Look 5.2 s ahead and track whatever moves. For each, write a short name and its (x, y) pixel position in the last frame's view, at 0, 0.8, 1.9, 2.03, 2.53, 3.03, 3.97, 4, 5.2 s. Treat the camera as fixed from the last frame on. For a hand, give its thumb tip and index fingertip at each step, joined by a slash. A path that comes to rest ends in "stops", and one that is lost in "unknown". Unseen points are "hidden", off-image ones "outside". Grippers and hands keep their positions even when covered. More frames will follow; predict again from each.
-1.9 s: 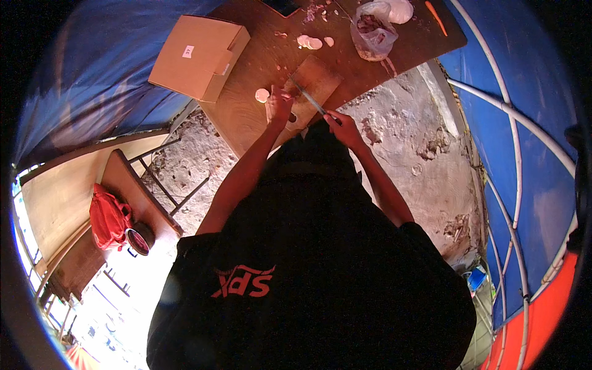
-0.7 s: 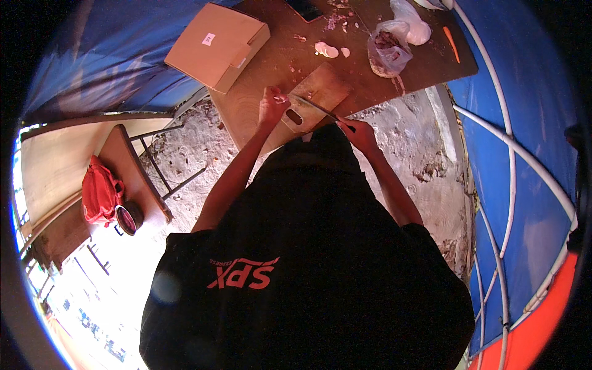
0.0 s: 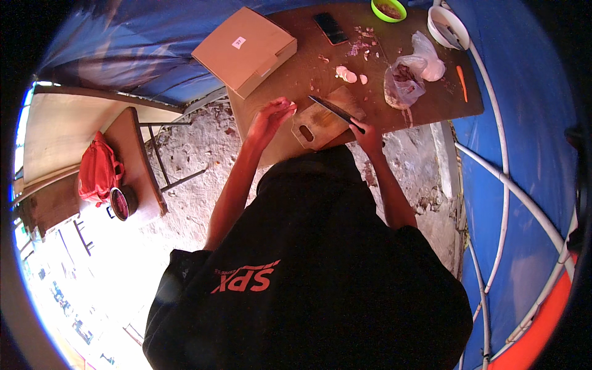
kitchen knife with dimpled blade: (337, 113) (317, 75) (329, 53) (326, 53) (311, 43) (302, 39) (333, 97) (332, 97) (321, 76)
small purple shallot: (292, 106) (293, 73) (287, 43) (285, 43) (276, 39) (273, 36) (252, 77) (253, 77) (306, 86)
left hand: (279, 105)/(284, 102) (290, 79)/(270, 67) (278, 51)/(244, 36) (276, 51)/(242, 36) (269, 46)/(236, 38) (261, 42)/(237, 46) (241, 82)/(240, 75) (242, 83)/(241, 77) (299, 86)/(285, 63)
right hand: (352, 125)/(354, 118) (337, 110)/(330, 115) (350, 98)/(348, 111) (349, 96)/(347, 107) (346, 94)/(343, 96) (314, 90)/(312, 98) (341, 120)/(344, 106) (339, 121)/(342, 108) (310, 95)/(312, 79)

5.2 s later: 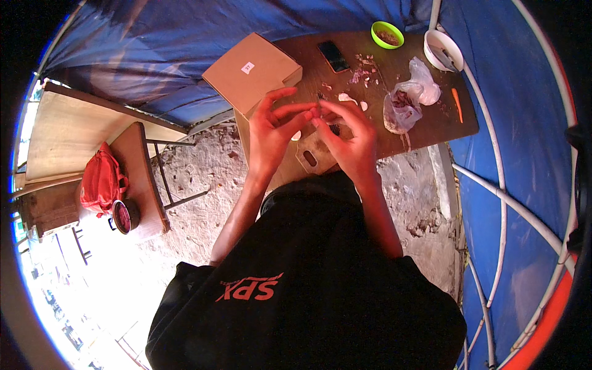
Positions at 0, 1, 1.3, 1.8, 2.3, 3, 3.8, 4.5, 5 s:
kitchen knife with dimpled blade: (322, 100) (322, 100) (322, 100) (322, 100) (322, 100) (322, 100) (322, 100) (322, 100) (336, 120)
small purple shallot: (314, 113) (312, 112) (315, 114) (312, 115) (314, 119) (315, 122) hidden hidden (308, 160)
left hand: (308, 112)/(296, 91) (306, 112)/(304, 105) (301, 113)/(299, 105) (303, 116)/(297, 105) (308, 119)/(302, 109) (300, 122)/(304, 116) (285, 123)/(290, 120) (287, 139)/(294, 136) (304, 149)/(309, 149)
right hand: (319, 121)/(321, 107) (319, 115)/(324, 110) (324, 116)/(323, 109) (316, 121)/(317, 110) (314, 126)/(318, 115) (336, 119)/(331, 118) (353, 116)/(349, 116) (350, 119)/(356, 121) (333, 137)/(340, 134)

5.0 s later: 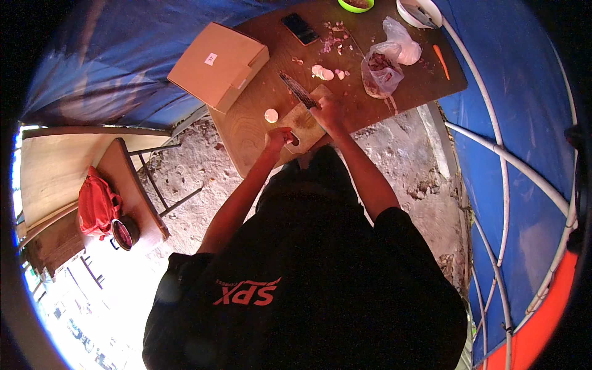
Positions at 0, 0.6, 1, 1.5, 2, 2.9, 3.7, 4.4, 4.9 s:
kitchen knife with dimpled blade: (303, 96) (369, 143) (387, 159) (375, 156) (366, 149) (346, 129) (382, 173) (389, 184) (375, 171)
small purple shallot: (290, 141) (309, 108) (304, 116) (298, 126) (301, 138) (300, 136) (309, 122) stops
left hand: (284, 130)/(290, 129) (311, 107)/(313, 100) (309, 115)/(311, 99) (303, 124)/(295, 111) (308, 123)/(302, 130) (309, 121)/(303, 130) (310, 99)/(284, 94) (310, 121)/(313, 106) (310, 121)/(298, 115)
right hand: (313, 112)/(320, 107) (344, 158)/(350, 155) (355, 164)/(357, 168) (341, 159)/(342, 161) (334, 152)/(338, 157) (330, 148)/(336, 160) (351, 145)/(351, 153) (354, 162)/(352, 154) (344, 155)/(345, 146)

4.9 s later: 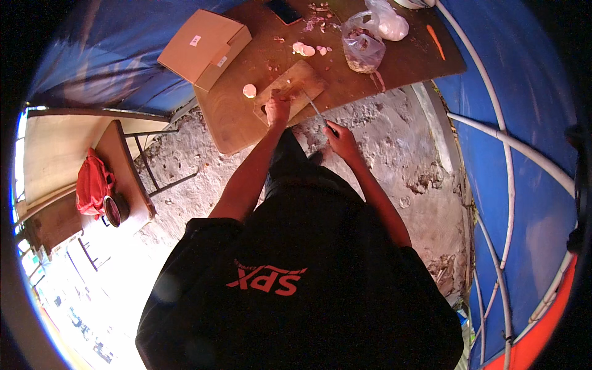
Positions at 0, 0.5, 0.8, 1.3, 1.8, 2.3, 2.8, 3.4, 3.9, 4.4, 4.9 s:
kitchen knife with dimpled blade: (318, 113) (314, 113) (313, 112) (308, 114) (306, 113) (306, 117) (298, 109) (296, 108) (300, 112) (294, 106) (300, 115)
right hand: (323, 128)/(326, 120) (322, 128)/(323, 122) (322, 126)/(322, 121) (318, 129)/(319, 125) (314, 126)/(316, 121) (314, 131)/(316, 126) (308, 127)/(309, 122) (305, 122)/(307, 118) (310, 126)/(312, 125) (302, 125)/(303, 115) (303, 131)/(314, 142)

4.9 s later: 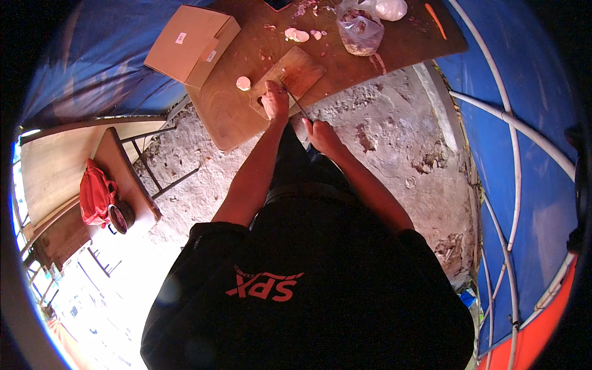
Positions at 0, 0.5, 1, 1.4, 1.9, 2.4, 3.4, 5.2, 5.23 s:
kitchen knife with dimpled blade: (298, 105) (296, 102) (293, 101) (294, 102) (293, 93) (295, 106) (302, 96) (298, 108) (298, 108)
small purple shallot: (283, 91) (282, 89) (282, 89) (282, 89) (280, 90) (282, 89) (285, 88) (271, 108) (272, 108)
left hand: (279, 87)/(275, 84) (280, 87)/(274, 84) (280, 87)/(274, 83) (281, 85)/(274, 81) (281, 87)/(273, 83) (279, 88)/(272, 85) (282, 98)/(278, 81) (274, 91)/(269, 100) (276, 92)/(271, 101)
right hand: (303, 121)/(315, 131) (300, 116)/(312, 128) (300, 115)/(312, 126) (299, 115)/(311, 127) (299, 102)/(312, 122) (299, 118)/(310, 131) (310, 108)/(321, 122) (305, 123)/(319, 128) (305, 123)/(319, 127)

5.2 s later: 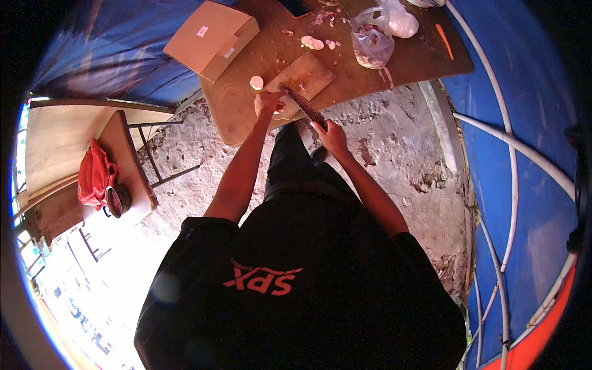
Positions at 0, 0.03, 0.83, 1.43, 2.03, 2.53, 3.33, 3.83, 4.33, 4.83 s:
kitchen knife with dimpled blade: (306, 108) (307, 108) (306, 106) (309, 104) (303, 106) (300, 101) (297, 98) (299, 102) (297, 95) (295, 97)
small purple shallot: (280, 106) (281, 106) (283, 106) (284, 93) (288, 90) (286, 92) (285, 90) (287, 91) (288, 90) hidden
left hand: (285, 90)/(279, 99) (287, 91)/(281, 100) (292, 96)/(283, 103) (290, 92)/(282, 85) stops
right hand: (312, 123)/(324, 130) (312, 123)/(324, 130) (309, 121)/(322, 132) (319, 113)/(320, 130) (308, 121)/(318, 134) (304, 117)/(314, 131) (302, 113)/(310, 129) (305, 118)/(310, 130) (303, 105)/(311, 126) (299, 112)/(308, 124)

